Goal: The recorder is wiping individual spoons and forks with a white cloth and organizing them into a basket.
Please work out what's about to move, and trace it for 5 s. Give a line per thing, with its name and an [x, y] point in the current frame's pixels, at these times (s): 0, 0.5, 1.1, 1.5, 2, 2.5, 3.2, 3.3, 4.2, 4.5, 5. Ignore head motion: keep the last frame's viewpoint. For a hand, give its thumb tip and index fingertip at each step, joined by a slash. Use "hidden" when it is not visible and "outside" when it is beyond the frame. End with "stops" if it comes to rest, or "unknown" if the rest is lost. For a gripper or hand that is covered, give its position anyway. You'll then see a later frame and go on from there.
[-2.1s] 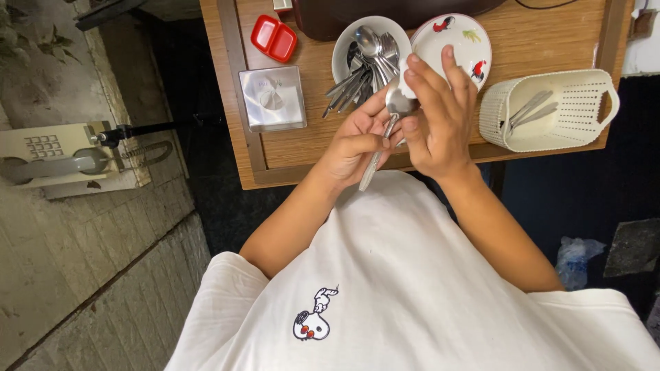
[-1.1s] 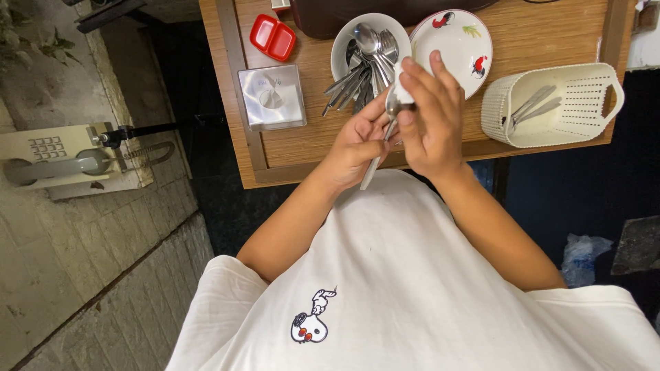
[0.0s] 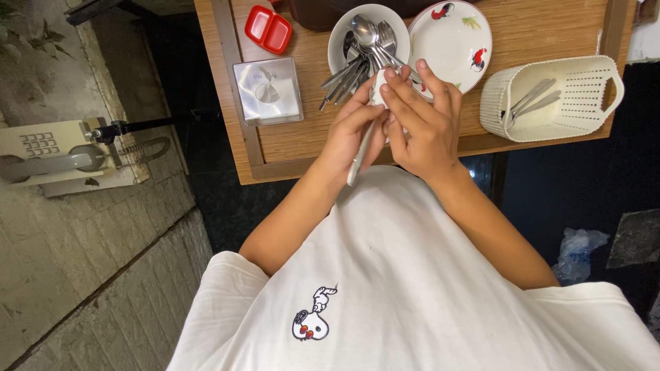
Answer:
white wiping tissue: [378, 89] [373, 98] [368, 92] [370, 91] [390, 116] [445, 117] [482, 142] [493, 135] [586, 96] [532, 99] [511, 102]
metal spoon: [369, 130] [367, 132] [366, 125] [367, 124] [387, 121] [443, 106] [481, 96] [490, 93] [513, 78] [469, 90] [478, 112]
left hand: [379, 109]/[392, 68] [378, 136]/[387, 74] [375, 137]/[382, 69] [377, 136]/[384, 69] [376, 109]/[402, 60] [392, 70]/[459, 36] [432, 64]/[497, 20] [441, 67]/[503, 23] [441, 58]/[449, 29] [423, 51]/[447, 10] [466, 72]/[504, 37]
right hand: [395, 113]/[383, 85] [388, 123]/[377, 93] [390, 123]/[372, 87] [388, 117]/[372, 83] [405, 127]/[390, 107] [466, 135]/[448, 111] [512, 152]/[487, 136] [522, 142]/[497, 129] [592, 102]/[584, 84] [553, 99]/[542, 101] [503, 109]/[506, 92]

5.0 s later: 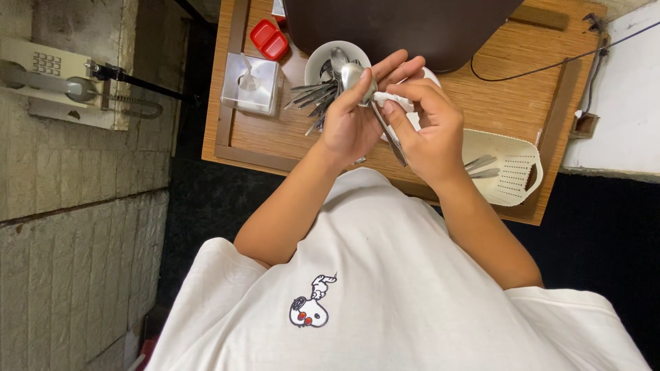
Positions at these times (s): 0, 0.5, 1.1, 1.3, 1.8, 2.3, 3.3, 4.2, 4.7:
white wiping tissue: [393, 101] [384, 105] [385, 112] [388, 116] [401, 129] [475, 162] [555, 155] [543, 170] [544, 179]
metal spoon: [375, 109] [371, 102] [371, 105] [371, 106] [367, 94] [386, 87] [481, 140] [473, 145] [473, 131]
left hand: [364, 67]/[404, 52] [363, 66]/[399, 47] [348, 63]/[390, 45] [343, 62]/[387, 43] [332, 49]/[382, 30] [381, 45]/[407, 42] [467, 146]/[482, 128] [489, 153]/[488, 152] [465, 146]/[465, 140]
right hand: [386, 105]/[389, 90] [377, 105]/[383, 92] [374, 113]/[377, 101] [375, 120]/[378, 107] [396, 130]/[396, 122] [470, 163]/[471, 154] [552, 158]/[557, 150] [546, 173]/[545, 166] [547, 180]/[547, 174]

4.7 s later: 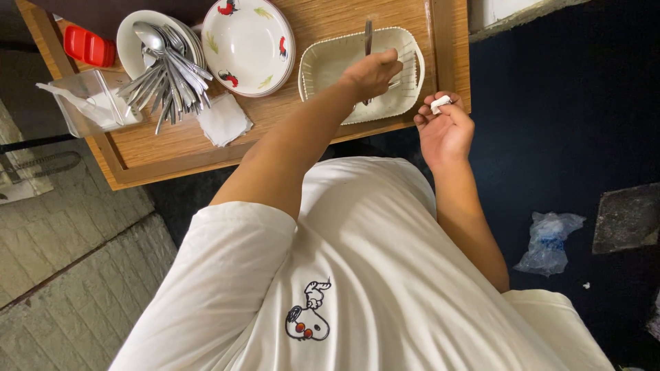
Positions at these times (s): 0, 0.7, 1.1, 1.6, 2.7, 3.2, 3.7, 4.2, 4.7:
white wiping tissue: [440, 104] [423, 102] [419, 97] [360, 79] [171, 48] [145, 120] [106, 115] [209, 100] [229, 95]
metal spoon: [368, 62] [381, 52] [371, 73] hidden hidden hidden hidden hidden hidden
metal spoon: hidden hidden hidden hidden hidden [142, 134] [131, 156] [196, 93] [213, 76]
metal spoon: hidden hidden hidden hidden hidden [139, 130] [126, 162] [187, 75] [184, 60]
left hand: [366, 83]/[365, 76] [371, 86]/[366, 80] [366, 102]/[367, 101] [280, 91]/[281, 75] [140, 81]/[140, 72] [97, 81]/[145, 68] [109, 112]/[132, 86] [171, 48]/[177, 33] [166, 17]/outside
right hand: [443, 104]/[442, 96] [426, 103]/[424, 94] [422, 98]/[420, 89] [364, 79]/[359, 71] [181, 52]/[170, 40] [139, 123]/[146, 117] [107, 115]/[95, 107] [197, 98]/[203, 91] [219, 93]/[226, 87]

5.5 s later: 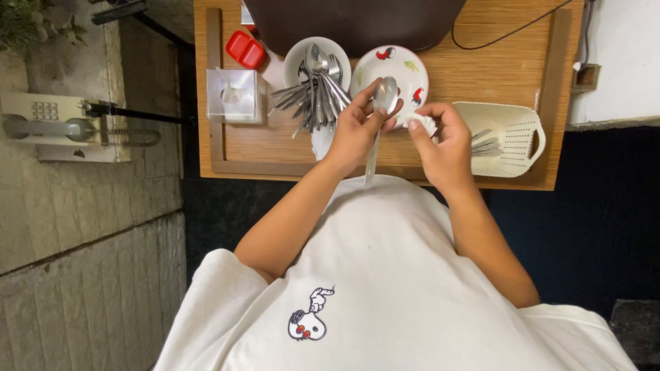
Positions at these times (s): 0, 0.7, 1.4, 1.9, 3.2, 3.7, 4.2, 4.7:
white wiping tissue: [421, 124] [431, 122] [441, 119] [459, 128] [463, 126] [489, 117] [480, 123] [455, 132]
metal spoon: [377, 129] [415, 143] [428, 152] [430, 155] [437, 158] [436, 148] stops
left hand: [382, 111]/[381, 78] [416, 156]/[412, 99] [431, 158]/[440, 98] [436, 159]/[444, 102] [451, 153]/[445, 108] [447, 141]/[448, 95] [451, 152]/[454, 111] [449, 152]/[462, 106]
right hand: [413, 123]/[418, 113] [431, 150]/[417, 123] [457, 160]/[432, 129] [469, 134]/[460, 113] [479, 143]/[458, 135] [487, 122]/[489, 109] [480, 128]/[480, 113] [460, 158]/[454, 127]

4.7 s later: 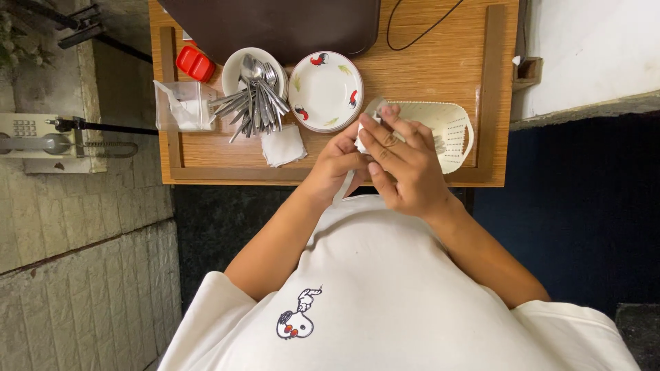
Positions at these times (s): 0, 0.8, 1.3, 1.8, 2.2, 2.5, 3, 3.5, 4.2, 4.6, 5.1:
white wiping tissue: [364, 137] [361, 141] [360, 137] [353, 162] [348, 158] [351, 157] [347, 162] [380, 127] [410, 109] [389, 118] [375, 123]
metal spoon: [357, 155] [361, 152] [358, 139] [353, 131] [346, 124] [349, 122] [341, 120] [374, 149] [371, 152] [363, 158] [361, 161]
left hand: [369, 158]/[380, 113] [344, 135]/[383, 103] [320, 108]/[377, 87] [313, 107]/[365, 79] [311, 103]/[354, 72] [326, 105]/[352, 69] [336, 97]/[344, 67] [382, 148]/[379, 100] [374, 158]/[373, 104] [365, 130]/[373, 105] [371, 161]/[372, 98]
right hand: [371, 162]/[363, 132] [370, 152]/[362, 138] [361, 154]/[357, 137] [356, 170]/[350, 156] [352, 175]/[346, 155] [357, 170]/[349, 152] [355, 176]/[348, 163] [383, 138]/[378, 124] [423, 109]/[411, 104] [397, 126]/[395, 113] [389, 144]/[375, 120]

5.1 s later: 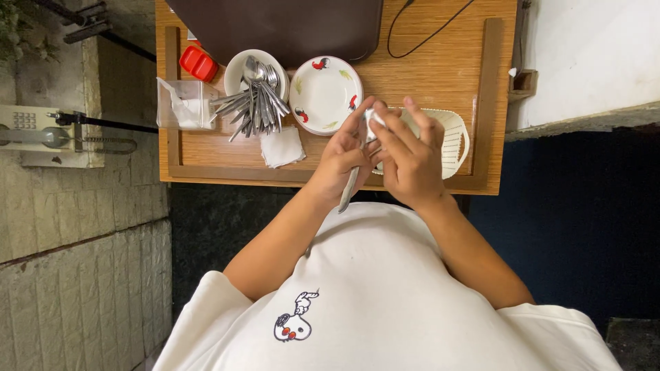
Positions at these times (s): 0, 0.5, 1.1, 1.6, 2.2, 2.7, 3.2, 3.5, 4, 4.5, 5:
white wiping tissue: [373, 123] [359, 127] [352, 119] [362, 116] [397, 156] [404, 149] [410, 145] [413, 143] [301, 125] [296, 125] [228, 101]
metal spoon: [358, 161] [354, 156] [348, 152] [353, 148] [378, 168] [395, 128] [401, 139] [403, 143] hidden hidden hidden
metal spoon: hidden hidden hidden hidden hidden hidden hidden hidden [269, 95] [268, 88] [241, 141]
left hand: [367, 161]/[371, 98] [359, 157]/[368, 100] [355, 152]/[360, 88] [359, 153]/[368, 88] [380, 153]/[394, 126] [379, 109]/[374, 107] [384, 160]/[386, 154] [390, 160]/[388, 157] [269, 97]/[257, 93] [266, 86]/[263, 67] [246, 129]/[252, 111]
right hand: [386, 145]/[373, 120] [383, 158]/[362, 125] [376, 158]/[352, 118] [388, 156]/[362, 116] [403, 158]/[393, 157] [401, 146]/[404, 151] [410, 159]/[411, 142] [410, 149]/[410, 140] [304, 132]/[291, 117] [292, 123]/[297, 117] [232, 109]/[229, 100]

